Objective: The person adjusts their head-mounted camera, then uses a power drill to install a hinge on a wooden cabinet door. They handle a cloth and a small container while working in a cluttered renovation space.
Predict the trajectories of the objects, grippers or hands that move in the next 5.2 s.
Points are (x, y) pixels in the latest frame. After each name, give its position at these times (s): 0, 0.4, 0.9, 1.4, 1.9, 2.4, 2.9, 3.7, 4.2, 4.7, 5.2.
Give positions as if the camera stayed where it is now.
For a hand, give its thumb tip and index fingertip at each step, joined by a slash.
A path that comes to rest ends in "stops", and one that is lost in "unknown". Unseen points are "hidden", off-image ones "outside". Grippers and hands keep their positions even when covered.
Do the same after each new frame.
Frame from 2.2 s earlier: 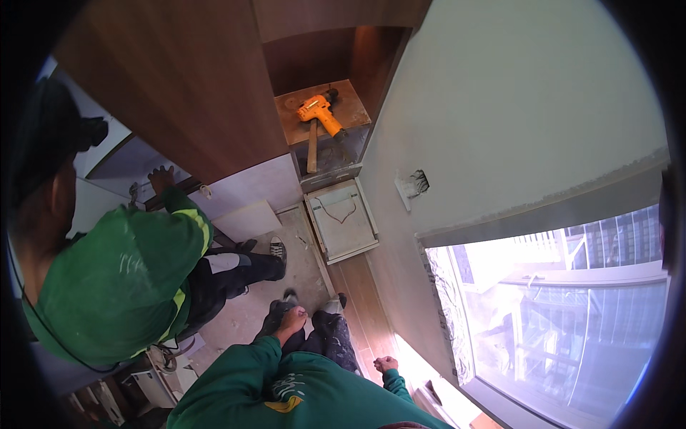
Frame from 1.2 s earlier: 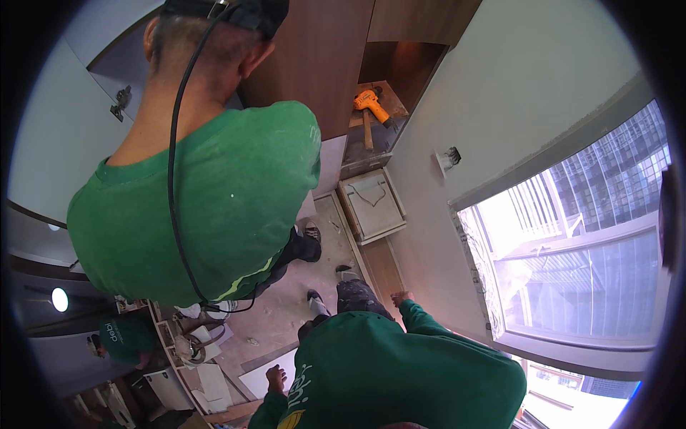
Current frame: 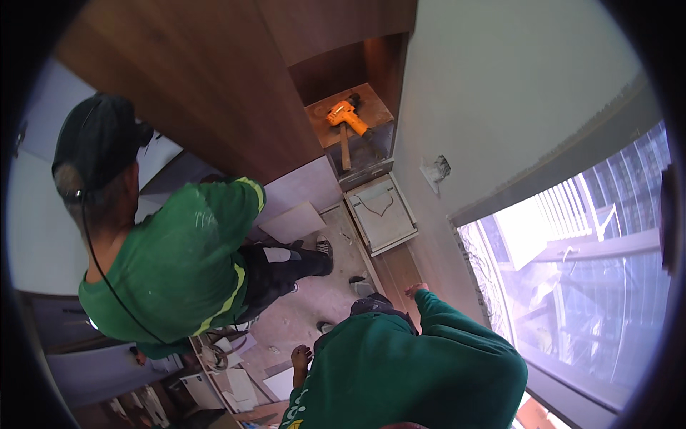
left hand: (303, 344)/(305, 343) (316, 366)/(319, 366) (335, 389)/(341, 389) (328, 398)/(331, 395) (353, 403)/(356, 399) (327, 422)/(332, 417) (333, 422)/(340, 418) (230, 382)/(230, 375) (225, 363)/(237, 367) (228, 354)/(243, 360) (228, 363)/(238, 363)
right hand: (406, 289)/(402, 292) (394, 272)/(394, 274) (363, 287)/(360, 284) (328, 303)/(328, 303) (275, 319)/(275, 319) (235, 345)/(235, 343) (234, 347)/(235, 347) (226, 381)/(228, 380) (236, 340)/(249, 345) (242, 339)/(245, 341) (250, 352)/(251, 347)

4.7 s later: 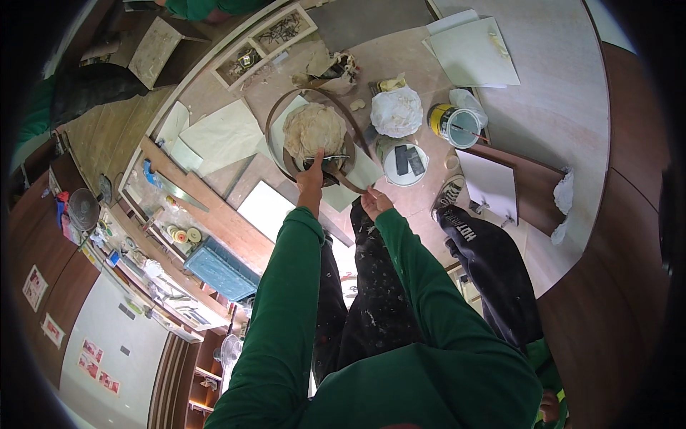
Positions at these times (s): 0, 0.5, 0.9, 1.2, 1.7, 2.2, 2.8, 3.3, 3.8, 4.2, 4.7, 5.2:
black-handled metal snips: (325, 161) (318, 192) (301, 240) (294, 253) (303, 280) (264, 330) (225, 273) (196, 248) (170, 146) (226, 44) (313, 25) (283, 71)
roll of brown edge banding: (316, 139) (319, 145) (321, 149) (316, 145) (325, 140) (325, 138) (322, 145) (323, 149) (321, 150) (314, 155) (310, 160) (314, 155)
round beige rag: (314, 130) (314, 130) (314, 130) (314, 130) (314, 130) (314, 130) (314, 130) (313, 134) (372, 132) (371, 200) (357, 155) (345, 119)
left hand: (321, 151)/(312, 171) (313, 174)/(316, 185) (285, 220)/(291, 229) (283, 239)/(290, 246) (298, 262)/(306, 270) (249, 322)/(259, 321) (204, 266)/(217, 266) (178, 247)/(190, 247) (151, 140)/(161, 147) (199, 32)/(206, 41) outside/(281, 9) (272, 49)/(270, 54)
right hand: (370, 182)/(368, 188) (367, 225)/(371, 215) (337, 272)/(344, 262) (328, 289)/(335, 280) (333, 291)/(331, 289) (296, 296)/(292, 299) (309, 205)/(312, 201) (332, 130)/(340, 115) (393, 144)/(398, 134) (397, 204)/(391, 180) (248, 117)/(264, 105) (289, 68)/(285, 64)

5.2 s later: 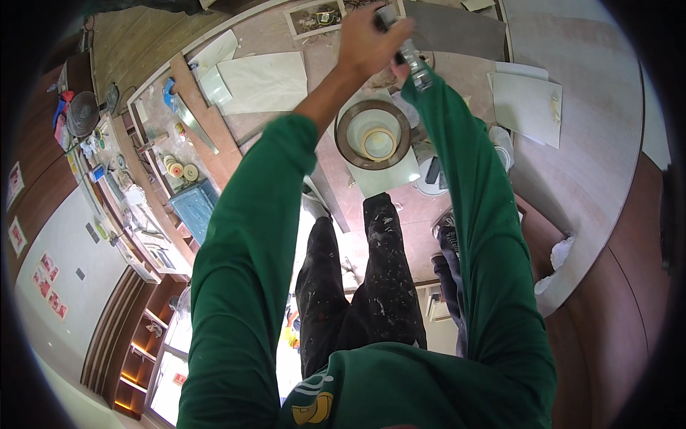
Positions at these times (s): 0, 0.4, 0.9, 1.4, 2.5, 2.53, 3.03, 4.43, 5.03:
black-handled metal snips: (405, 48) (355, 167) (339, 167) (334, 182) (323, 268) (324, 266) (320, 266) (330, 281) (331, 279)
round beige rag: (406, 114) (403, 90) (401, 136) (399, 143) (384, 148) (384, 148) (384, 148) (417, 159) (475, 115)
round white rag: (406, 108) (406, 108) (406, 108) (406, 108) (394, 111) (396, 111) (402, 109) (451, 118) (451, 118)
left hand: (407, 24)/(395, 26) (365, 161)/(353, 150) (343, 152)/(327, 156) (332, 168)/(322, 177) (316, 252)/(321, 261) (315, 251)/(321, 260) (313, 253)/(314, 262) (322, 269)/(323, 279) (317, 268)/(323, 274)
right hand: (374, 45)/(369, 39) (419, 76)/(409, 75) (414, 133)/(402, 122) (416, 134)/(399, 124) (403, 123)/(403, 124) (402, 122)/(402, 123) (412, 126)/(405, 124) (454, 169)/(445, 151) (395, 221)/(389, 213)

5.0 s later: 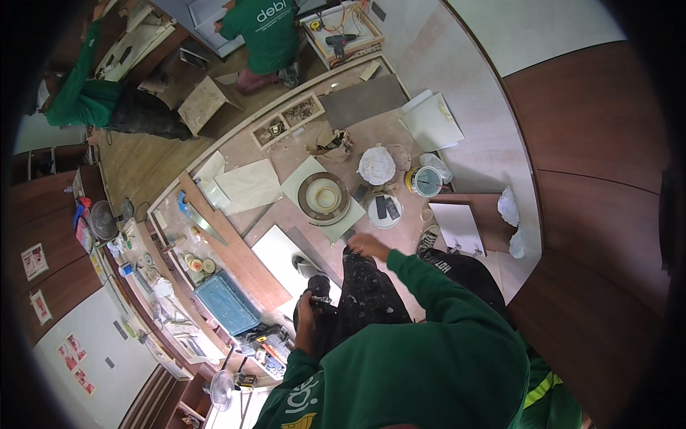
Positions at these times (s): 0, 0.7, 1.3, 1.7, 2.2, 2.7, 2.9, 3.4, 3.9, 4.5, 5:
black-handled metal snips: (319, 299) (332, 283) (406, 215) (405, 172) (401, 168) (409, 161) (423, 163) (416, 202) (417, 262) hidden hidden
round beige rag: (399, 158) (399, 158) (399, 158) (399, 158) (397, 156) (400, 156) (410, 147) (379, 165) stops
left hand: (307, 292)/(313, 298) (330, 273)/(331, 281) (301, 291)/(304, 287) (331, 297)/(328, 294) (336, 295)/(333, 293) (335, 294)/(334, 292) (336, 297)/(337, 294) (333, 300)/(329, 294) (300, 293)/(300, 291) (257, 321)/(262, 306) (279, 382)/(270, 368)
right hand: (354, 246)/(350, 242) (330, 291)/(331, 289) (397, 216)/(397, 215) (400, 173)/(400, 178) (395, 163)/(393, 166) (408, 155)/(406, 156) (423, 160)/(417, 155) (407, 203)/(407, 201) (410, 265)/(411, 257) (421, 245)/(421, 240) (422, 224)/(424, 220)

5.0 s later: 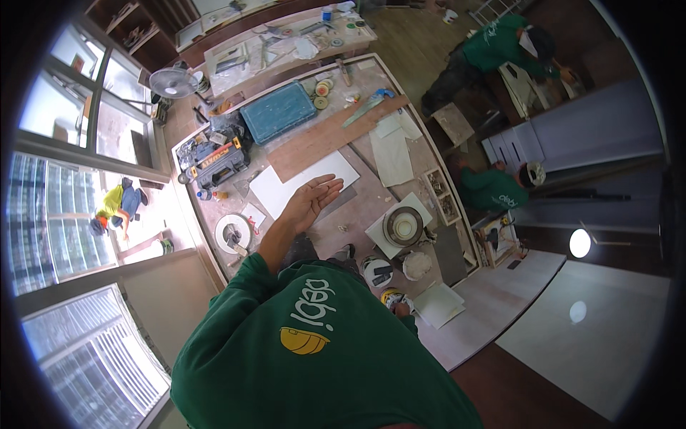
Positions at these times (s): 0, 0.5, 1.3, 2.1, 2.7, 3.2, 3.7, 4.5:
black-handled metal snips: hidden (371, 263) (389, 189) (291, 179) (241, 222) (183, 238) (163, 249) hidden
left hand: (323, 185)/(332, 177) (235, 210)/(240, 205) (236, 234)/(235, 232) (243, 329)/(238, 326) (212, 342)/(210, 337) (158, 352)/(158, 346) (181, 381)/(181, 379) outside
right hand: (388, 304)/(390, 305) (371, 271)/(374, 268) (382, 190)/(383, 190) (291, 186)/(292, 183) (247, 226)/(248, 223) (187, 245)/(188, 243) (169, 252)/(168, 251) (152, 275)/(152, 273)

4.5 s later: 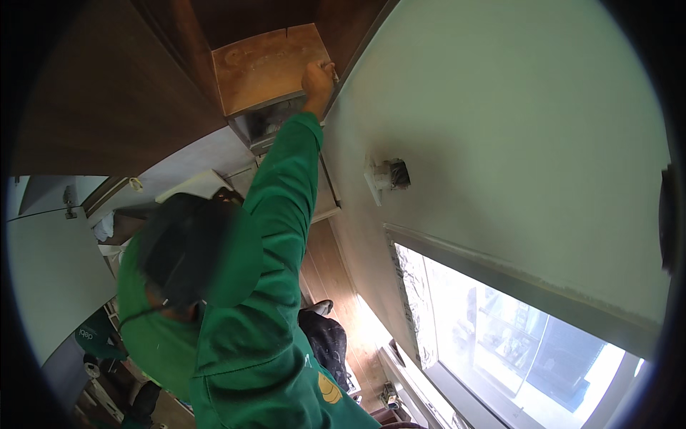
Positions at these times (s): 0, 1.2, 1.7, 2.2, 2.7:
left hand: (333, 66)/(331, 67) (328, 60)/(329, 61) (321, 65)/(322, 60) (327, 68)/(326, 67) (307, 68)/(302, 63)
right hand: (355, 383)/(358, 379) (349, 392)/(353, 389) (335, 394)/(339, 390) (328, 392)/(331, 392) (321, 389)/(323, 388)

